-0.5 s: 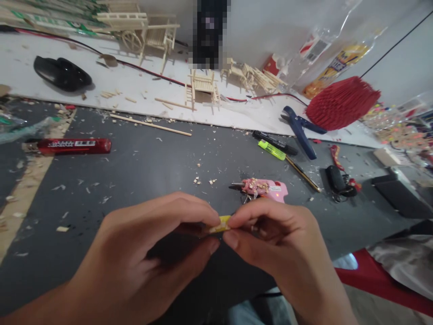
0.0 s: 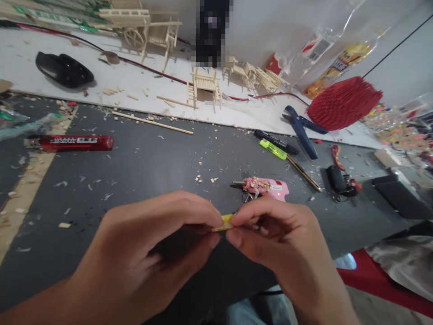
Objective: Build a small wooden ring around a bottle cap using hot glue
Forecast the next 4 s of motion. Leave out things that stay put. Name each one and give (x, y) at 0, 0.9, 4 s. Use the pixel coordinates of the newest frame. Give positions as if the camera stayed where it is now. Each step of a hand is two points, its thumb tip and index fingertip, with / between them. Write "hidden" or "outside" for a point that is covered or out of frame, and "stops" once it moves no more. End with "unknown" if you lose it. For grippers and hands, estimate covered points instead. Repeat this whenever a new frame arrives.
yellow bottle cap with wooden rim: (224, 222) (226, 226) (221, 233)
left hand: (207, 230)/(224, 239) (204, 230)/(222, 237) (229, 224)/(225, 219)
right hand: (207, 246)/(232, 229) (229, 229)/(229, 241) unknown

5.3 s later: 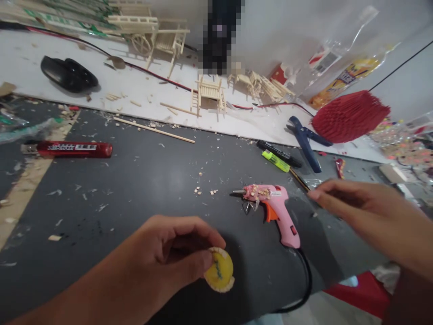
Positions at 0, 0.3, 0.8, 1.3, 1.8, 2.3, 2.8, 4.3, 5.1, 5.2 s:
yellow bottle cap with wooden rim: (219, 270) (218, 273) (219, 278) (218, 269) (217, 254) (219, 246) (217, 247) stops
small wooden piece: hidden hidden hidden hidden (247, 268) (234, 246) (226, 245) (223, 242) stops
left hand: (227, 254)/(223, 257) (224, 261)/(224, 264) (226, 264)/(226, 265) (224, 259)/(221, 255) (225, 255)/(220, 247) (212, 249)/(220, 248) stops
right hand: (305, 192)/(304, 202) (214, 183)/(205, 188) (206, 182)/(205, 190) (281, 273)/(290, 309) (238, 265)/(242, 271) (228, 243)/(232, 246) (223, 241)/(228, 245) (218, 239)/(222, 250) (224, 244)/(224, 253) (224, 244)/(223, 254)

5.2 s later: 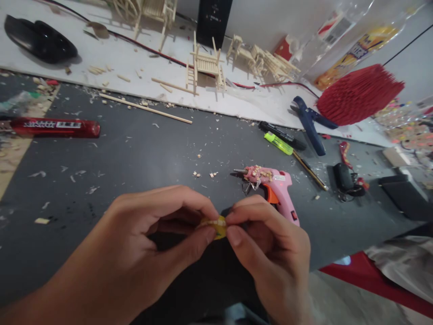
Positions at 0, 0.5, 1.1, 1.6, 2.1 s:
left hand: (213, 227)/(222, 229) (215, 228)/(222, 232) (207, 229)/(220, 233) (209, 227)/(217, 237) (211, 223)/(218, 231)
right hand: (225, 223)/(225, 232) (224, 224)/(224, 234) (221, 228)/(221, 238) (222, 230)/(222, 240) (215, 231)/(225, 213)

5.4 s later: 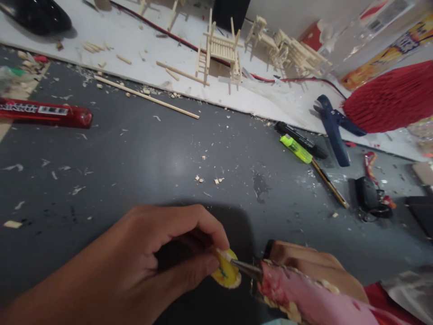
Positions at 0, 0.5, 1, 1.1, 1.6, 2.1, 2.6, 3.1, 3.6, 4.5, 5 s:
yellow bottle cap with wooden rim: hidden hidden (226, 273) (225, 274) (219, 292) (218, 294) (219, 294) (218, 296) (221, 289) (224, 264) (220, 261)
pink hot glue gun: hidden hidden (330, 237) (309, 216) (292, 205) stops
small wooden piece: (216, 181) (216, 181) (216, 181) (216, 181) (216, 181) (214, 176) (224, 175) (251, 172) (288, 311) (238, 268) (226, 260)

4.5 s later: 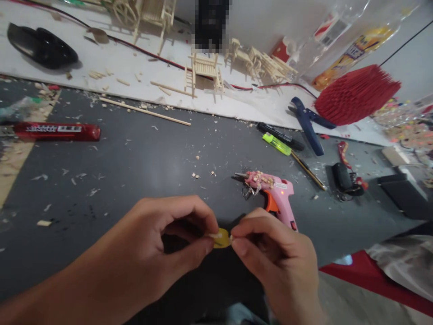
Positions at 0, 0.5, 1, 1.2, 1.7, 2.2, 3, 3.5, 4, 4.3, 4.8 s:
yellow bottle cap with wooden rim: (221, 238) (217, 236) (217, 235) (219, 235) (218, 238) (219, 236) (216, 232) (219, 229) (219, 240) (221, 244) (224, 251)
small wooden piece: (231, 237) (223, 235) (223, 235) (226, 234) (223, 236) hidden hidden hidden hidden hidden hidden
left hand: (213, 239)/(221, 244) (210, 236)/(218, 241) (214, 236)/(220, 241) (215, 236)/(222, 243) (215, 237)/(221, 245) (217, 230)/(220, 238) (217, 227)/(228, 231) (220, 232)/(226, 222) (211, 220)/(195, 223) (123, 87)/(85, 140) (155, 128)/(148, 92)
right hand: (224, 236)/(230, 242) (219, 235)/(221, 238) (218, 236)/(219, 233) (221, 235)/(222, 238) (221, 234)/(221, 243) (221, 238)/(225, 227) (215, 236)/(218, 226) (219, 235)/(225, 225) (223, 242)/(225, 235) (225, 246)/(225, 236) (229, 256)/(230, 246)

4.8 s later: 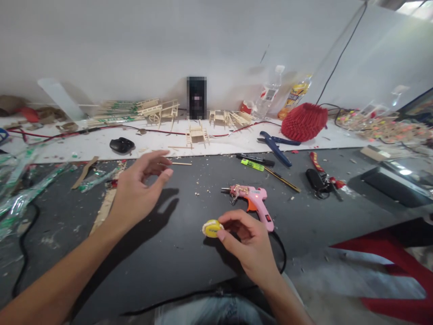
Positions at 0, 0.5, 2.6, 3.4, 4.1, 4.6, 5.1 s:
pink hot glue gun: (254, 197) (254, 197) hidden hidden (268, 202) (246, 202) (246, 202)
small wooden piece: hidden hidden (208, 191) (208, 191) (208, 191) (208, 191) (209, 179)
left hand: (173, 170)/(169, 157) (212, 216)/(209, 221) unknown

